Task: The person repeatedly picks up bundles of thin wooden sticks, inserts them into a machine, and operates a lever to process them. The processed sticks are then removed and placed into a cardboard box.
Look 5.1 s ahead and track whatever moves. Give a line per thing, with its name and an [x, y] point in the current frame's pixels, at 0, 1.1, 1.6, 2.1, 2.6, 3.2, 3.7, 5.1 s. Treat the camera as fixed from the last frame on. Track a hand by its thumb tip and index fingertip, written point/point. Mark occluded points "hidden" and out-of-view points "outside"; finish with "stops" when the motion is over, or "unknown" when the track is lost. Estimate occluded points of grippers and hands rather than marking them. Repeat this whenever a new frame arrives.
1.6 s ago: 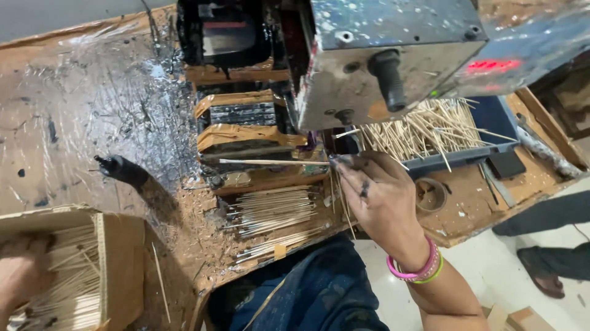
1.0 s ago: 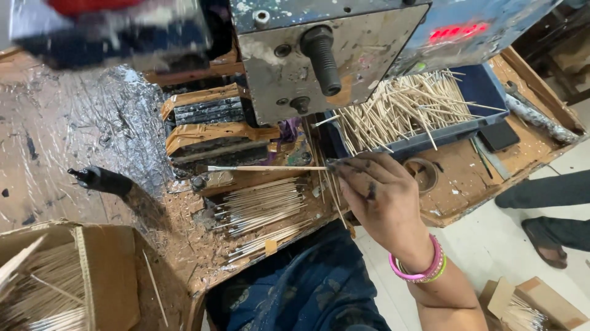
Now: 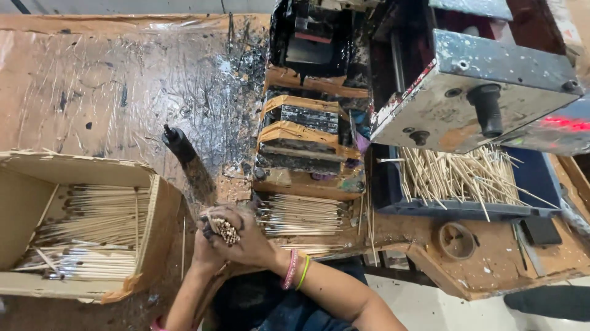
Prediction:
bundle of thin wooden brushes: [224, 231] hidden hidden [216, 193] stops
brown tape roll: [456, 241] [456, 241] [465, 222] [473, 246] [364, 221] [354, 208] [347, 209] hidden
right hand: [210, 240]/[209, 214] [440, 164]/[497, 142] [466, 214]/[474, 210] [484, 258]/[493, 250] [363, 228]/[366, 216] [347, 218]/[357, 201] [361, 204]/[360, 198] [411, 108]/[413, 97]

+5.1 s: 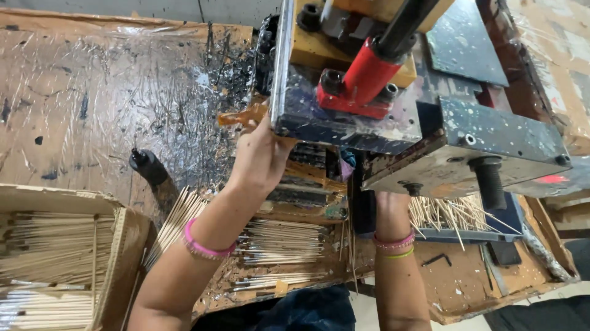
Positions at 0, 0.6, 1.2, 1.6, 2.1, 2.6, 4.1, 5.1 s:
bundle of thin wooden brushes: [177, 221] [177, 221] [177, 221] [177, 221] [177, 221] [177, 221] [193, 242] [176, 219]
brown tape roll: hidden [436, 253] [465, 279] [465, 285] stops
left hand: [265, 106]/[282, 105] [289, 231]/[290, 209] [384, 204]/[367, 181] [402, 177]/[391, 167] [407, 173]/[399, 156] [392, 187]/[391, 180] [196, 275]/[178, 249] [163, 251]/[164, 232]
right hand: [395, 160]/[397, 147] [446, 258]/[448, 247] [466, 269]/[493, 253] [402, 201]/[407, 197] [394, 205]/[395, 202] [406, 224]/[415, 213] [373, 200]/[376, 193] [298, 260]/[293, 249]

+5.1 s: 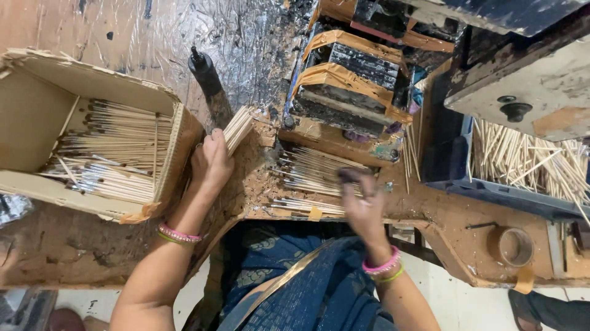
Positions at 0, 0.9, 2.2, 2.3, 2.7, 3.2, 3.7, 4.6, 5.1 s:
bundle of thin wooden brushes: [230, 133] [255, 127] [224, 127] [222, 127] [305, 166] [245, 77] outside [245, 108] outside
thin wooden brush: hidden hidden hidden hidden [345, 161] [343, 138] hidden hidden hidden
thin wooden brush: hidden hidden hidden hidden hidden hidden hidden [308, 115] [346, 67]
left hand: [218, 156]/[221, 138] [255, 133]/[242, 112] unknown
right hand: [347, 181]/[344, 169] [239, 136]/[238, 120] [518, 173]/outside [514, 166]/outside [413, 180]/[416, 161] [413, 146]/[410, 132] [412, 110]/[412, 92] [429, 162]/[440, 146] [403, 104]/[398, 83]

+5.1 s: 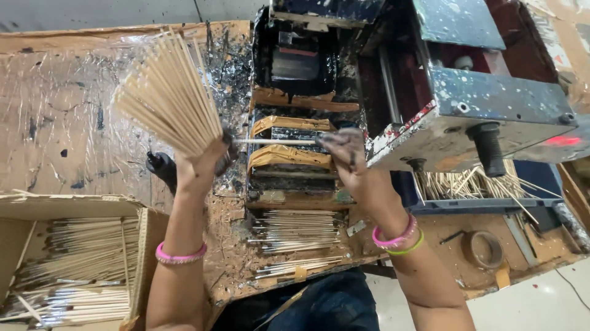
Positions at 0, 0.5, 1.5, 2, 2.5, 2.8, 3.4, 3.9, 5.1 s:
bundle of thin wooden brushes: [175, 101] [206, 91] [228, 167] [205, 87] [205, 88] [187, 159] [260, 190] [209, 84] [233, 158]
thin wooden brush: hidden hidden [301, 192] [333, 191] [365, 191] [382, 191] hidden hidden hidden
left hand: [227, 145]/[221, 131] [244, 130]/[239, 122] [250, 212]/[254, 185] [245, 133]/[239, 125] [241, 131]/[239, 130] [206, 187]/[208, 191] [265, 222]/[266, 209] [249, 124]/[242, 118] [255, 202]/[256, 176]
right hand: [334, 158]/[322, 144] [344, 166]/[341, 153] [348, 182]/[346, 174] [348, 163]/[338, 144] [343, 163]/[331, 145] [394, 193]/[394, 182] [328, 180]/[321, 170] [345, 154]/[341, 143] [352, 200]/[346, 189]

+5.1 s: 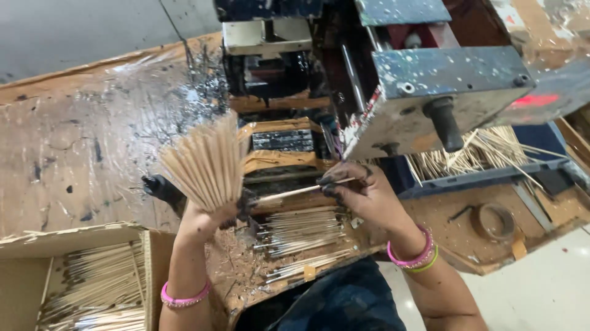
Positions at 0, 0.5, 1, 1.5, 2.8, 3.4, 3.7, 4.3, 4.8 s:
bundle of thin wooden brushes: [208, 167] [171, 103] [169, 118] [235, 202] [172, 139] [170, 93] [164, 98] [153, 109] [149, 166]
thin wooden brush: hidden hidden hidden hidden [277, 162] [270, 126] [270, 133] [271, 149] [271, 163]
left hand: [239, 208]/[236, 182] [217, 140]/[212, 134] [211, 146]/[207, 139] [248, 228]/[246, 219] [221, 164]/[214, 154] [207, 137]/[212, 130] unknown
right hand: [332, 189]/[325, 180] [325, 161]/[310, 137] [321, 137]/[321, 133] [345, 197]/[343, 179] [344, 170]/[326, 156] [330, 143]/[313, 114] [300, 158]/[299, 155] [301, 150]/[300, 138] [329, 174]/[330, 165]

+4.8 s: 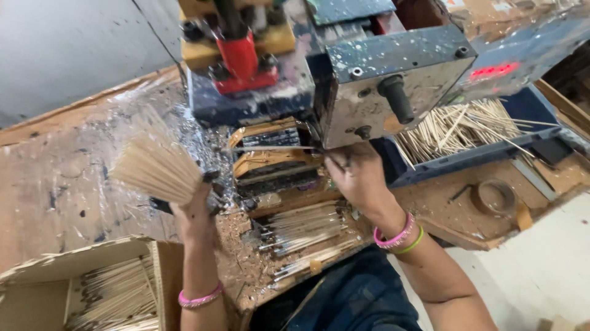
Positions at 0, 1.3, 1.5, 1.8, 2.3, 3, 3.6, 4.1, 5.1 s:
bundle of thin wooden brushes: [159, 164] [164, 111] [172, 117] [183, 196] [249, 233] [247, 232] [188, 210] [129, 166] [151, 110]
thin wooden brush: hidden hidden hidden hidden [302, 194] [288, 214] [290, 195] [247, 165] hidden
left hand: [206, 182]/[190, 175] [212, 138]/[203, 134] [214, 144]/[208, 140] [204, 206]/[199, 198] [259, 224]/[257, 224] [255, 236]/[257, 227] [239, 218]/[235, 213] [200, 172]/[193, 169] [201, 127]/[201, 130]
right hand: [328, 153]/[329, 144] [316, 147]/[304, 128] [317, 135]/[310, 120] [335, 156]/[334, 145] [316, 198]/[310, 182] [315, 203]/[312, 197] [349, 176]/[344, 171] [300, 161]/[294, 149] [306, 125]/[307, 115]

